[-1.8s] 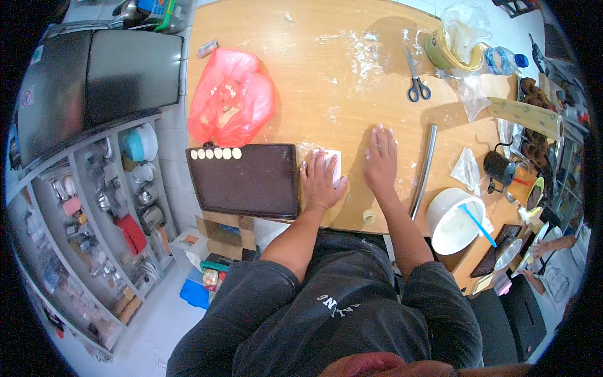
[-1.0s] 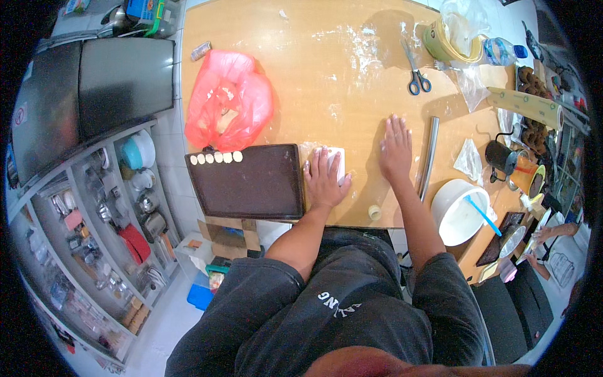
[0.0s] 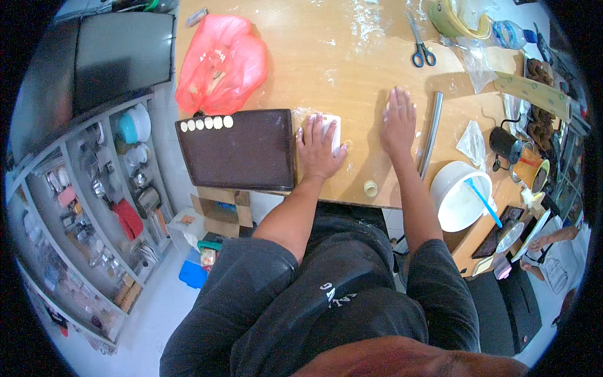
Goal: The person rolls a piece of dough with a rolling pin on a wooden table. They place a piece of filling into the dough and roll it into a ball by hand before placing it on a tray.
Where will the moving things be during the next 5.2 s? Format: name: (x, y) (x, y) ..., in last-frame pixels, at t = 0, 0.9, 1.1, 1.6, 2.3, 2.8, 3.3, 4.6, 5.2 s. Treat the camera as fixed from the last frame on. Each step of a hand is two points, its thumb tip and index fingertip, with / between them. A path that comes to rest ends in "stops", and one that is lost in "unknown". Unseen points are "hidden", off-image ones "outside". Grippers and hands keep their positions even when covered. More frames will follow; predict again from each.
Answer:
pale lump of dough: (385, 117) (377, 122) (371, 91) hidden hidden hidden hidden (416, 141) (443, 204)
left hand: (342, 147)/(332, 122) (342, 147)/(331, 121) (343, 147)/(334, 120) (345, 149)/(335, 124) (344, 152)/(334, 126) (347, 154)/(337, 129) (346, 153)/(337, 126) (341, 136)/(329, 113) (353, 178)/(345, 158)
right hand: (386, 112)/(393, 90) (378, 119)/(385, 96) (370, 86)/(380, 64) outside (368, 64)/(372, 44) (331, 73)/(318, 55) (324, 82)/(316, 58) (427, 120)/(416, 131) (484, 170)/(464, 192)

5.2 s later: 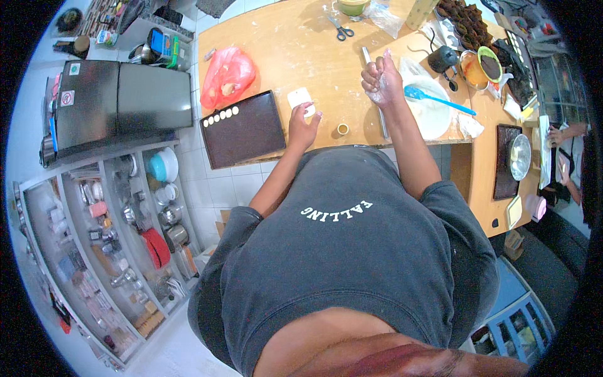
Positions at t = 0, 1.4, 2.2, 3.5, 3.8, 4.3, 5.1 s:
pale lump of dough: (379, 90) (341, 111) (376, 77) (333, 82) (296, 81) (271, 91) (307, 88)
left hand: (319, 115)/(311, 104) (281, 113)/(279, 105) (375, 88)/(372, 79) (324, 83)/(322, 76) (290, 90)/(292, 80) (264, 98)/(265, 91) (298, 94)/(294, 79)
right hand: (388, 51)/(383, 70) (348, 73)/(343, 90) (385, 73)/(373, 66) (339, 88)/(338, 72) (299, 82)/(299, 67) (273, 85)/(277, 88) (320, 103)/(322, 86)

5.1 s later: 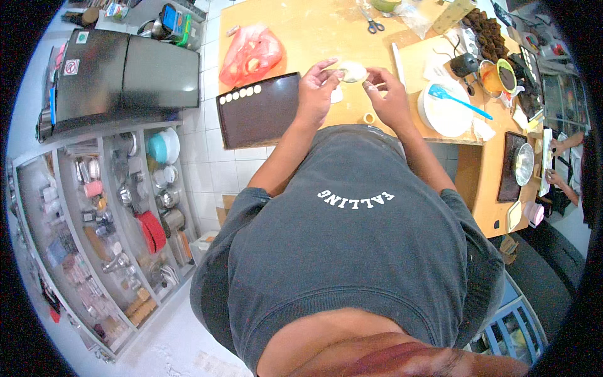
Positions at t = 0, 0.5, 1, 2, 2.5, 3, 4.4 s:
pale lump of dough: (351, 72) (414, 78) (412, 82) (348, 89) (307, 97) (279, 100) (315, 104)
white plastic dough scraper: (335, 93) (335, 93) (335, 93) (335, 93) (335, 93) (329, 87) (301, 117)
left hand: (342, 75)/(337, 60) (410, 86)/(407, 71) (410, 82)/(407, 81) (338, 87)/(342, 88) (303, 102)/(304, 96) (272, 103)/(274, 102) (310, 107)/(308, 103)
right hand: (363, 87)/(365, 72) (421, 74)/(413, 76) (422, 89)/(421, 74) (345, 97)/(347, 84) (313, 95)/(312, 94) (329, 98)/(348, 88) (321, 95)/(317, 94)

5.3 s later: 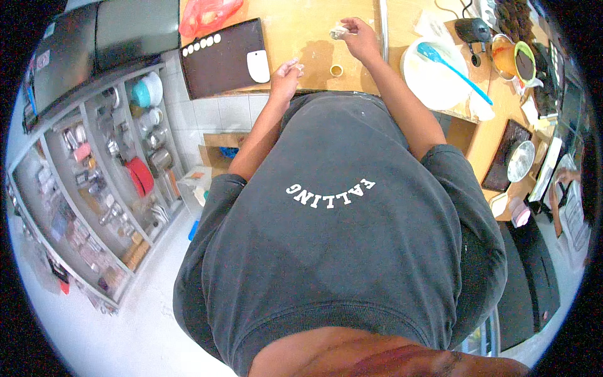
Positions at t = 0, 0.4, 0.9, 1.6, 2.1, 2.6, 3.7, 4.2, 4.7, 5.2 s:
pale lump of dough: (338, 32) (310, 18) (310, 18) (310, 18) (310, 18) (310, 18) (311, 33) hidden hidden hidden
metal rolling pin: (383, 24) (382, 25) (374, 42) (351, 52) (347, 51) (340, 60) (359, 49) (366, 48) (376, 45) (375, 46)
small yellow ring cutter: (336, 71) (336, 71) (325, 69) (304, 75) (289, 80) (276, 23) (268, 12) stops
left hand: (300, 68)/(297, 60) (319, 78)/(312, 68) (330, 71)/(324, 65) (296, 87)/(288, 82) (301, 84)/(291, 72) (281, 27)/(280, 14) (317, 39)/(311, 34) (350, 52)/(349, 28) (355, 44)/(353, 25) (314, 39)/(315, 33)
right hand: (338, 34)/(341, 23) (368, 47)/(383, 31) (371, 52)/(377, 42) (347, 56)/(355, 47) (342, 55)/(351, 47) (341, 66)/(350, 60) (359, 62)/(368, 56) (366, 60)/(374, 56) (374, 58)/(379, 55) (373, 57)/(376, 53)

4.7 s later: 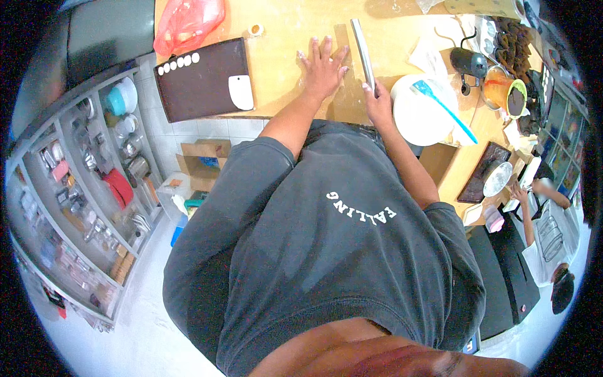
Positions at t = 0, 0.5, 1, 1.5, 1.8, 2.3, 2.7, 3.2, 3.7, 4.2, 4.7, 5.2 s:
pale lump of dough: hidden hidden hidden hidden hidden (308, 66) (308, 64) (304, 70) (304, 70) (298, 75) stops
metal rolling pin: (368, 74) (368, 76) (365, 72) (370, 76) (364, 74) (360, 76) (362, 85) (360, 87) (359, 88) (330, 72) (327, 76) (325, 76)
left hand: (345, 68)/(345, 48) (302, 59)/(303, 53) (328, 67)/(326, 46) (331, 46)/(322, 22) (322, 52)/(317, 33) (312, 73)/(308, 55) (306, 72)/(307, 57) (304, 79)/(303, 57) (310, 75)/(303, 59) (283, 82)/(273, 69) (289, 84)/(291, 63) (296, 79)/(292, 56)
right hand: (364, 86)/(369, 81) (363, 85)/(365, 80) (362, 83)/(365, 78) (365, 88)/(369, 82) (360, 86)/(363, 81) (355, 84)/(363, 79) (354, 92)/(362, 86) (353, 95)/(360, 92) (351, 93)/(362, 87) (336, 83)/(337, 69) (336, 85)/(335, 72) (330, 84)/(332, 71)

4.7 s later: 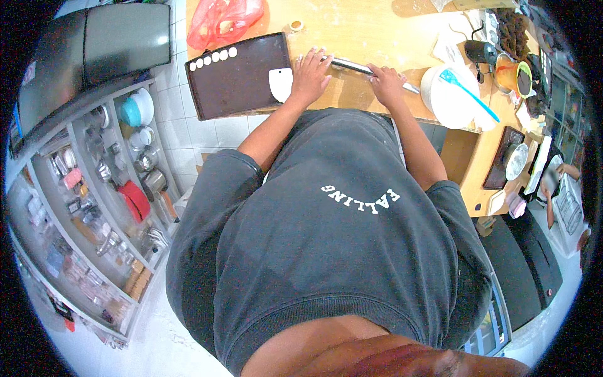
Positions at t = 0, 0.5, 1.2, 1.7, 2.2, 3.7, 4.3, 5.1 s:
left hand: (329, 77)/(331, 57) (334, 73)/(330, 52) (338, 63)/(329, 37) (337, 77)/(329, 50) (333, 86)/(327, 56) (328, 90)/(326, 65) (337, 72)/(329, 48) (337, 73)/(335, 45)
right hand: (372, 79)/(369, 67) (365, 78)/(366, 66) (367, 63)/(370, 49) (369, 75)/(370, 58) (368, 80)/(369, 62) (371, 85)/(365, 69) (366, 81)/(364, 66) (366, 70)/(371, 53)

